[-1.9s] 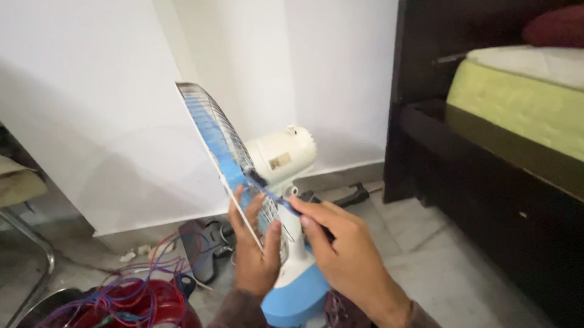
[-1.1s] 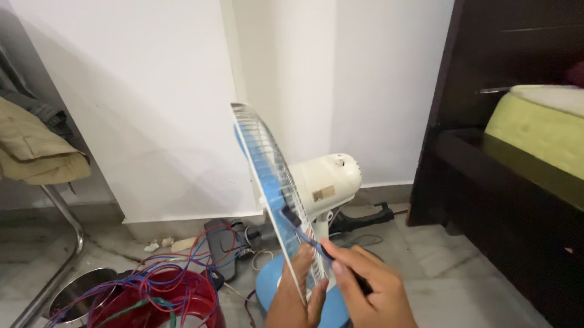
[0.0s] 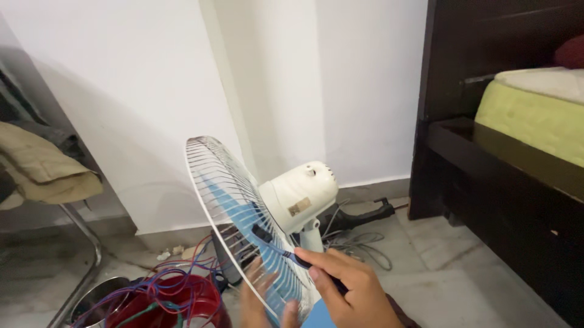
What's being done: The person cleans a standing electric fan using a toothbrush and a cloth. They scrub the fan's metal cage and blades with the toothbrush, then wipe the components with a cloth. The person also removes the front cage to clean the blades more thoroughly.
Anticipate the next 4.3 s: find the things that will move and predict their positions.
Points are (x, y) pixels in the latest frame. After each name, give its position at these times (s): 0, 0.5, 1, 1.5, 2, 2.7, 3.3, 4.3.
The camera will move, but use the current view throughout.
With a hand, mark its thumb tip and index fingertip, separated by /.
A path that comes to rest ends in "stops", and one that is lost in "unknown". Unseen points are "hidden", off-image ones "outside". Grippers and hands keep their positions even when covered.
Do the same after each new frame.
blue toothbrush: (292, 256) (286, 240) (288, 244) (297, 241) (364, 233) (326, 304) (339, 243) (283, 244)
white and blue electric fan: (269, 228) (264, 222) (270, 222) (274, 221) (273, 229) (270, 219) (268, 214) (267, 215)
left hand: (293, 297)/(263, 264) (285, 246)/(279, 241) (286, 251)/(280, 245) (285, 248)/(281, 247) (289, 254)/(284, 249) (283, 246)/(281, 244) (282, 233)/(278, 227) (297, 273)/(289, 247)
right hand: (314, 272)/(301, 251) (308, 261)/(299, 235) (311, 265)/(299, 241) (315, 259)/(305, 235) (353, 247)/(353, 259) (314, 322)/(317, 324) (350, 253)/(342, 265) (304, 267)/(293, 243)

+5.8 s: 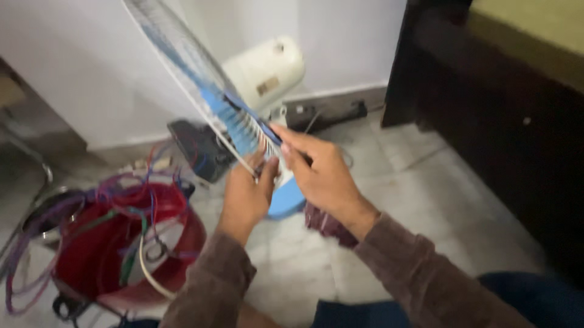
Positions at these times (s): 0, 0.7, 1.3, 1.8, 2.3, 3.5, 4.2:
blue toothbrush: (266, 128) (264, 123) (262, 132) (269, 132) (272, 132) (267, 141) (262, 144)
left hand: (275, 159)/(272, 147) (273, 165)/(270, 154) (272, 162)/(272, 149) (272, 164)/(271, 154) (275, 164)/(274, 155) (269, 179)/(271, 164) (257, 181)/(270, 175)
right hand: (284, 149)/(276, 127) (286, 148)/(279, 125) (285, 159)/(273, 135) (291, 158)/(279, 133) (293, 154)/(281, 131) (286, 161)/(276, 141) (283, 168)/(273, 146)

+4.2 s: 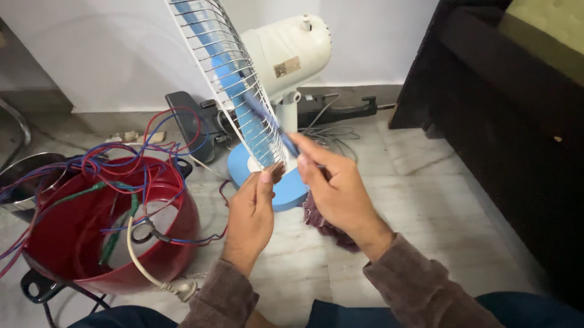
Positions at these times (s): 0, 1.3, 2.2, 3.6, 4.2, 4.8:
blue toothbrush: (279, 133) (286, 136) (306, 172) (298, 184) (297, 184) (292, 188)
right hand: (300, 162)/(290, 137) (309, 160)/(297, 144) (320, 193)/(306, 184) (310, 199)/(302, 189) (311, 199)/(305, 188) (308, 202)/(300, 190)

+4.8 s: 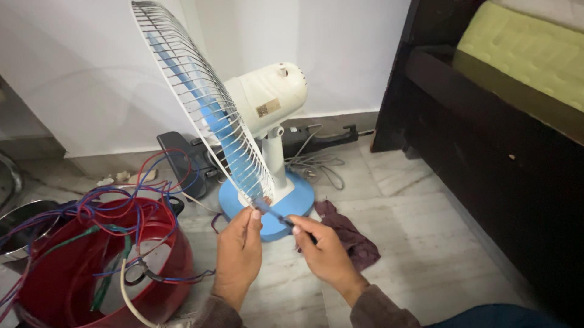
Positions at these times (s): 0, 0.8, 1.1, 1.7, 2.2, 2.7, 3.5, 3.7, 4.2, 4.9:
blue toothbrush: (278, 217) (276, 211) (282, 206) (282, 206) (284, 211) (284, 202) (285, 176) (290, 159) (242, 69) (249, 79)
white and blue electric fan: (241, 128) (235, 128) (239, 130) (242, 133) (279, 178) (280, 166) (240, 128) (237, 128) (231, 136) (224, 138)
left hand: (256, 214)/(262, 206) (246, 214)/(252, 206) (248, 212)/(255, 206) (248, 214)/(256, 204) (260, 211)/(267, 202) (262, 212)/(270, 204) (249, 193)/(254, 181) (216, 126)/(210, 108) (180, 70)/(154, 38) (183, 72)/(165, 41)
right hand: (294, 230)/(286, 218) (291, 227)/(285, 214) (294, 219)/(291, 206) (293, 222)/(287, 210) (299, 222)/(293, 206) (299, 221)/(293, 207) (295, 189)/(287, 172) (306, 172)/(296, 156) (258, 103)/(245, 67) (273, 112)/(249, 81)

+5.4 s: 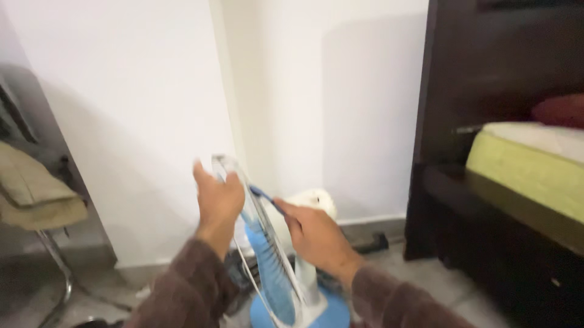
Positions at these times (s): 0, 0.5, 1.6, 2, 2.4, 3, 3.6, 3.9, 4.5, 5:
blue toothbrush: (271, 201) (263, 192) (269, 208) (280, 233) (274, 220) (282, 244) (270, 228) (266, 222) (273, 224) (272, 224)
left hand: (233, 173)/(204, 160) (224, 173)/(234, 181) (224, 174)/(230, 183) (223, 175)/(230, 186) (225, 175)/(232, 184) (224, 177)/(231, 186) stops
right hand: (290, 216)/(274, 198) (278, 206)/(265, 187) (283, 227)/(274, 208) (293, 250)/(284, 228) (286, 241)/(277, 217) (293, 266)/(286, 238) (285, 248)/(275, 222) (283, 248)/(273, 222) (282, 247)/(276, 223) (286, 248)/(280, 230)

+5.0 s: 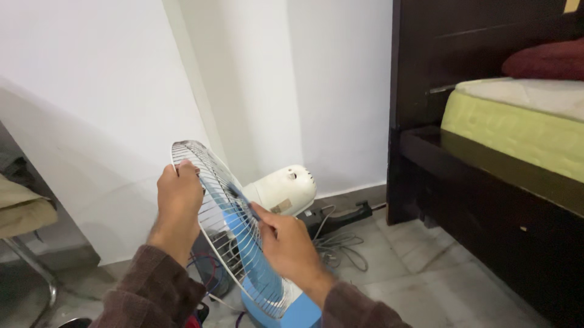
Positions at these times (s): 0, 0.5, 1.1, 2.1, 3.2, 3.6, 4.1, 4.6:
blue toothbrush: (246, 204) (249, 215) (321, 164) (336, 226) (353, 210) (243, 204) (237, 205) (235, 193)
left hand: (185, 163)/(196, 170) (177, 163)/(189, 170) (200, 176)/(187, 179) (197, 174)/(189, 173) (194, 172)/(176, 173) (191, 173)/(176, 182) (192, 174)/(175, 185) (189, 174)/(171, 186)
right hand: (263, 227)/(256, 209) (256, 234)/(250, 213) (302, 185)/(312, 180) (320, 237)/(319, 240) (352, 230)/(353, 223) (248, 224)/(246, 205) (237, 218)/(241, 197) (241, 221)/(242, 200)

